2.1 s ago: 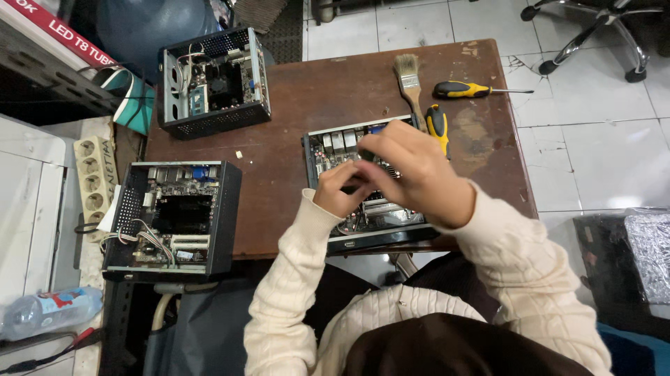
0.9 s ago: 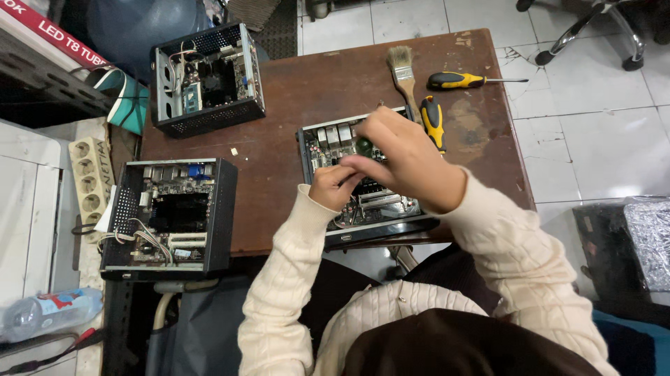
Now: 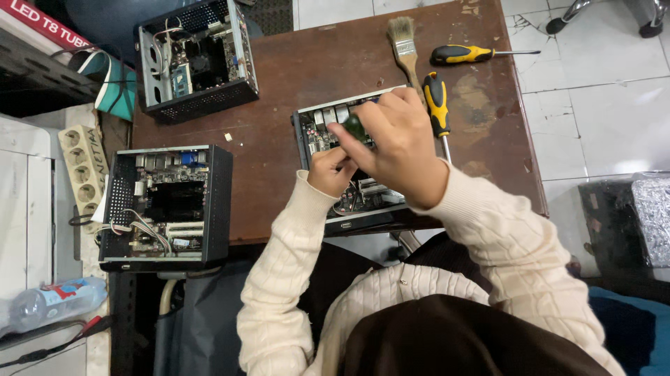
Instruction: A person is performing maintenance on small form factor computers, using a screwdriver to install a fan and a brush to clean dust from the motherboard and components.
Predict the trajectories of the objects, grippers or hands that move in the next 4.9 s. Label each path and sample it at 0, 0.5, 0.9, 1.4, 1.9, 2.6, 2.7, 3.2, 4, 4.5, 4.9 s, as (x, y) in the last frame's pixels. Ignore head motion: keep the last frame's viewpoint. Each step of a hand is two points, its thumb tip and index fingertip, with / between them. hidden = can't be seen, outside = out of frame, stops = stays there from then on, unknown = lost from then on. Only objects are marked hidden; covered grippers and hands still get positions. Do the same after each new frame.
green-handled screwdriver: (353, 128) (357, 142) (353, 139) (374, 139) (550, 127) (476, 132) (466, 124) (456, 124) stops
wooden-handled paintbrush: (407, 54) (407, 54) (407, 54) (407, 54) (407, 54) (407, 54) (407, 54) (407, 54) (361, 7) (358, 103) (396, 103)
left hand: (361, 157)/(359, 163) (370, 164)/(365, 159) (365, 159)/(359, 165) (369, 159)/(369, 159) (316, 149)/(323, 147) (73, 50)/(82, 53) (104, 151)/(101, 144) (304, 225)/(315, 220) (360, 229)/(352, 218) stops
right hand: (336, 132)/(357, 127) (350, 148)/(343, 130) (342, 148)/(338, 122) (354, 142)/(367, 128) (567, 135)/(589, 129) (481, 165)/(488, 149) (480, 164)/(489, 149) (486, 115)/(478, 97) (394, 35)/(393, 30) (376, 107)/(375, 107) (399, 105)/(392, 103)

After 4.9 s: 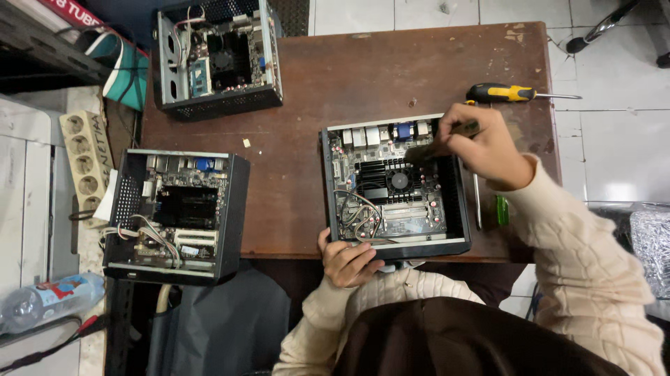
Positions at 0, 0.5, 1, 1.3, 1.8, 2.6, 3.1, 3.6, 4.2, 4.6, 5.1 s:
wooden-handled paintbrush: (442, 143) (411, 150) (427, 164) (582, 109) (497, 122) (460, 137) (368, 164) (358, 181) (460, 211) (443, 212) (440, 233)
left hand: (383, 263)/(375, 253) (382, 264)/(374, 253) (380, 264)/(373, 253) (353, 247)/(347, 231) (370, 150)/(367, 122) (330, 129)/(330, 114) (330, 128)/(335, 125) stops
right hand: (440, 141)/(434, 139) (416, 150)/(415, 158) (436, 168)/(435, 172) (522, 128)/(501, 125) (406, 131)/(411, 110) (455, 119)/(445, 121) (362, 162)/(364, 168) (358, 169)/(363, 187) (457, 209)/(465, 227) (441, 226)/(453, 241) (430, 254)/(447, 259)

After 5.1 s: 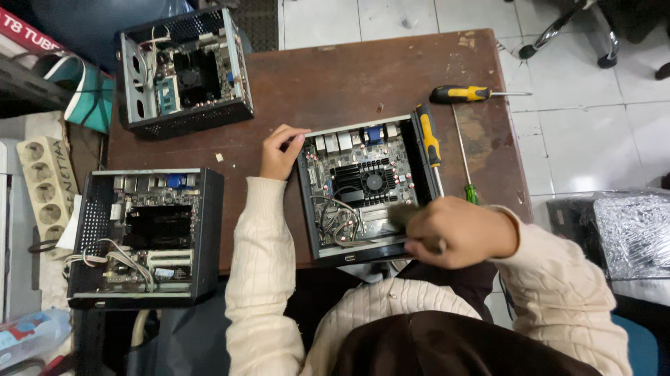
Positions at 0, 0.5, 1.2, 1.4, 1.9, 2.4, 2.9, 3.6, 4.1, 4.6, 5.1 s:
wooden-handled paintbrush: (415, 225) (449, 182) (439, 197) (420, 177) (444, 199) (432, 199) (419, 172) (426, 207) (545, 256) (451, 234) (444, 202)
open black mini computer case with fan: (368, 189) (369, 187) (369, 189) (369, 188) (368, 189) (368, 188) (369, 189) (370, 190) (358, 176) (332, 144) (326, 146)
left hand: (303, 134)/(309, 130) (300, 134)/(308, 132) (302, 136)/(308, 131) (302, 136)/(308, 131) (302, 135)/(308, 131) (302, 136)/(308, 131) (302, 136)/(308, 131) (303, 149)/(298, 130) (374, 252)/(348, 221) (369, 211)/(352, 203) (312, 207)/(313, 217)
right hand: (406, 246)/(424, 250) (449, 206)/(447, 203) (422, 195)/(426, 191) (415, 188)/(417, 188) (438, 197)/(437, 204) (428, 194)/(429, 207) (413, 167)/(418, 180) (433, 228)/(434, 224) (605, 281)/(583, 273) (471, 264)/(466, 256) (441, 239)/(438, 233)

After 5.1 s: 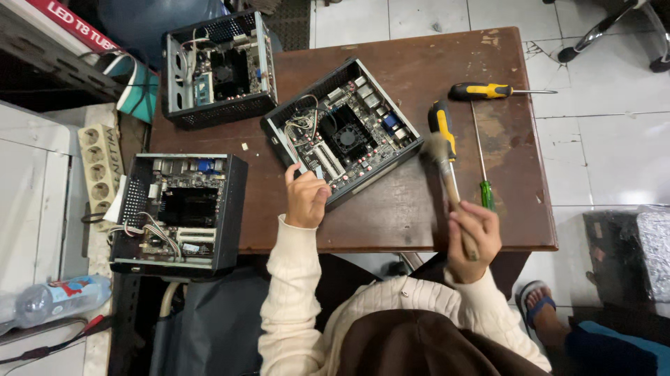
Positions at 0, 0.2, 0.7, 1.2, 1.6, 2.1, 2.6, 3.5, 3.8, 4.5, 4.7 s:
wooden-handled paintbrush: (451, 192) (388, 234) (374, 239) (381, 233) (463, 192) (484, 206) (461, 200) (382, 229) (436, 183) (406, 195) (400, 209)
open black mini computer case with fan: (341, 136) (342, 133) (342, 135) (342, 133) (338, 126) (342, 122) (332, 134) (328, 132) stops
left hand: (324, 191)/(325, 202) (323, 191)/(324, 203) (323, 191)/(323, 203) (323, 190)/(324, 204) (307, 170)/(313, 185) (438, 171)/(409, 142) (346, 211)/(322, 207) (336, 206)/(315, 208) (338, 202)/(315, 208) (330, 201)/(311, 204) (328, 200)/(311, 203)
right hand: (447, 227)/(444, 222) (399, 264)/(395, 260) (389, 268)/(386, 264) (394, 267)/(392, 263) (470, 222)/(468, 219) (501, 245)/(498, 240) (470, 232)/(478, 224) (396, 258)/(391, 251) (437, 216)/(441, 211) (426, 236)/(430, 226) (428, 232)/(432, 224)

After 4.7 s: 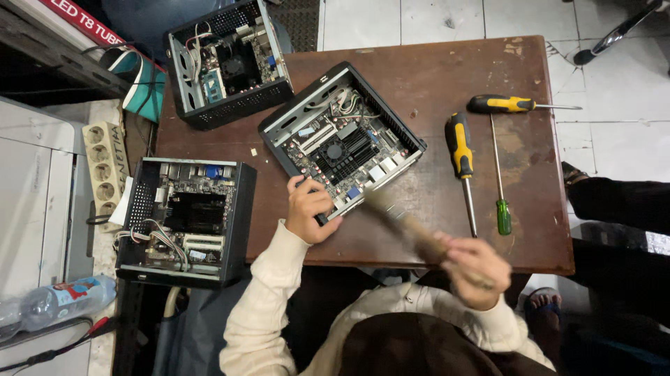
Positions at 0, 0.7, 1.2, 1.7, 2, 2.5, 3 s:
wooden-handled paintbrush: (419, 232) (442, 205) (482, 214) (498, 200) (490, 185) (424, 215) (441, 196)
left hand: (342, 216)/(324, 219) (338, 212)/(319, 216) (406, 186)/(391, 160) (390, 224)/(363, 206) (366, 215)/(363, 199) (361, 216)/(353, 207) (358, 214)/(352, 208)
right hand: (447, 258)/(452, 250) (453, 248)/(461, 240) (514, 246)/(523, 239) (531, 230)/(540, 225) (510, 224)/(515, 214) (450, 254)/(445, 237) (461, 238)/(458, 226)

